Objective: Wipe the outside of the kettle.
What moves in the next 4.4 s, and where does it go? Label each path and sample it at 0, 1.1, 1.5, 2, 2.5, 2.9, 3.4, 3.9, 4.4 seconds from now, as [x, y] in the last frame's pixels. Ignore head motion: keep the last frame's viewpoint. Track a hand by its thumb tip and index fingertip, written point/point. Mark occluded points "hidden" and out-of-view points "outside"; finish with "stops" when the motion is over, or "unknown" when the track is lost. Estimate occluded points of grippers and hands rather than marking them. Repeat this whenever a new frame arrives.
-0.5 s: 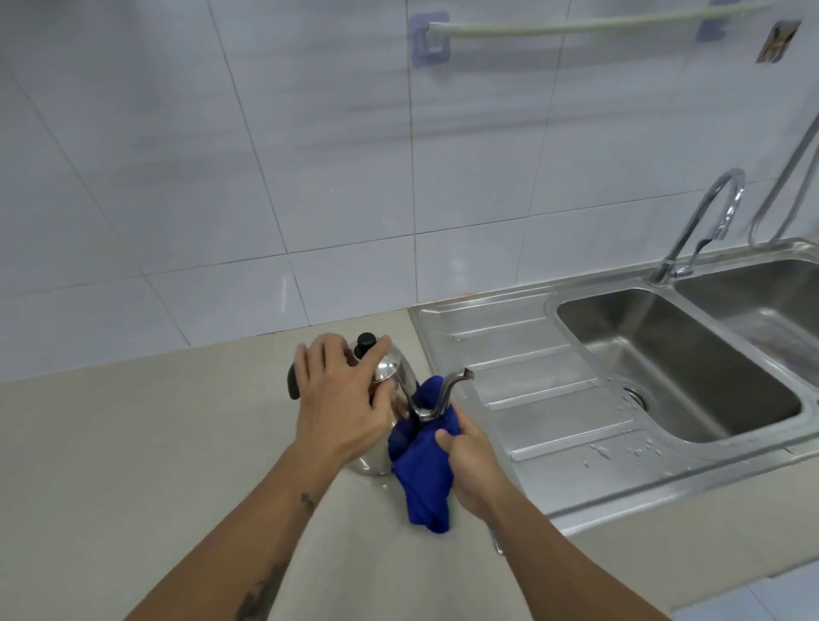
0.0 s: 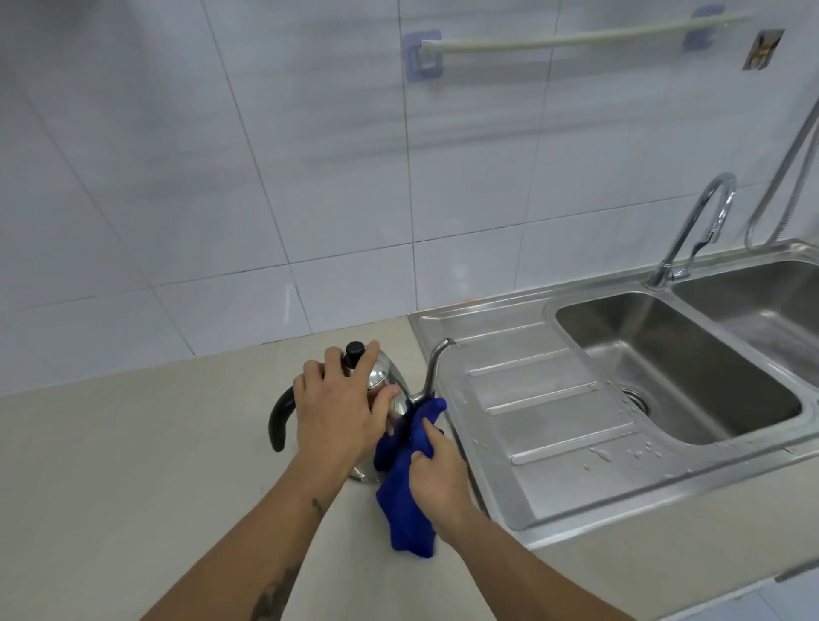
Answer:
stainless steel gooseneck kettle: [374, 414] [368, 416] [366, 416] [378, 412] [379, 411] [379, 411] [372, 407] [361, 399] [362, 403]
blue cloth: [404, 480] [412, 432] [404, 404] [414, 404] [412, 446] [407, 451] [409, 396] [394, 399] [412, 420]
left hand: [390, 386]/[368, 346] [365, 395]/[372, 348] [356, 398]/[367, 355] [375, 377]/[386, 345] [375, 375]/[381, 347] [374, 378]/[380, 349] [364, 379]/[375, 346] [356, 388]/[365, 348] [351, 389]/[361, 350]
right hand: [420, 457]/[411, 427] [414, 431]/[400, 382] [413, 404]/[395, 347] [423, 430]/[419, 362] [412, 454]/[425, 397] [397, 465]/[426, 399] [419, 403]/[411, 345] [402, 415]/[394, 357] [417, 431]/[406, 377]

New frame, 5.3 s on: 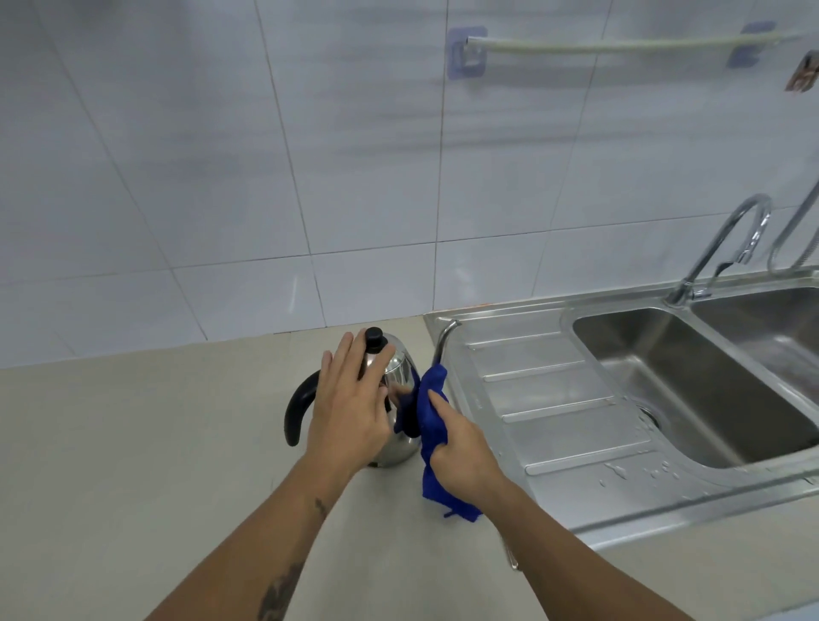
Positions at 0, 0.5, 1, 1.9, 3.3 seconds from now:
stainless steel gooseneck kettle: [388, 401] [383, 399] [394, 396] [394, 397] [365, 330]
blue cloth: [435, 435] [430, 426] [495, 431] [533, 457] [495, 435]
left hand: [377, 393]/[386, 348] [379, 405]/[385, 352] [374, 398]/[386, 349] [377, 389]/[390, 344] [304, 312]/[307, 295]
right hand: [435, 449]/[431, 387] [435, 439]/[429, 376] [515, 431]/[485, 376] [499, 443]/[511, 416] [420, 311]/[412, 310]

